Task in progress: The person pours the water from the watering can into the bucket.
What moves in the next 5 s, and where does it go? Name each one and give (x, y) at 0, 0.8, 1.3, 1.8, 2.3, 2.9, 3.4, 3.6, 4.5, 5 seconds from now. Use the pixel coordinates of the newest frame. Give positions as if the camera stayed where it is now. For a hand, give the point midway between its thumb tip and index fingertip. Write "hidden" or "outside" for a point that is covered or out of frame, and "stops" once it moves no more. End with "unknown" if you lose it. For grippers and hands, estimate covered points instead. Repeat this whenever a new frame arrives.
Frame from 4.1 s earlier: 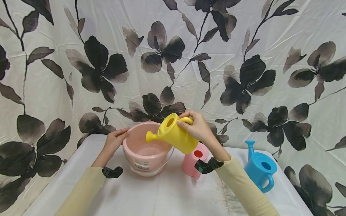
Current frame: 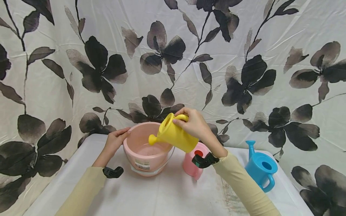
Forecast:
yellow watering can: (178, 133) (174, 137) (174, 136) (175, 133) (176, 131) (178, 131) (180, 133) (181, 133) (180, 140) (182, 141)
right hand: (170, 119) (164, 123) (164, 124) (166, 122) (169, 120) (173, 119) (181, 119) (184, 120) (193, 131) (195, 134)

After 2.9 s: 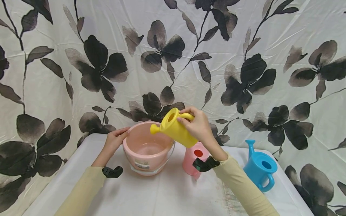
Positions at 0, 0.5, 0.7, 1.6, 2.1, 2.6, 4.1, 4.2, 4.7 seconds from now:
yellow watering can: (179, 128) (181, 130) (182, 130) (181, 136) (183, 138) (186, 140) (231, 154) (231, 154) (228, 158)
right hand: (174, 117) (181, 117) (185, 117) (193, 128) (195, 131) (199, 132) (240, 151) (240, 152) (233, 156)

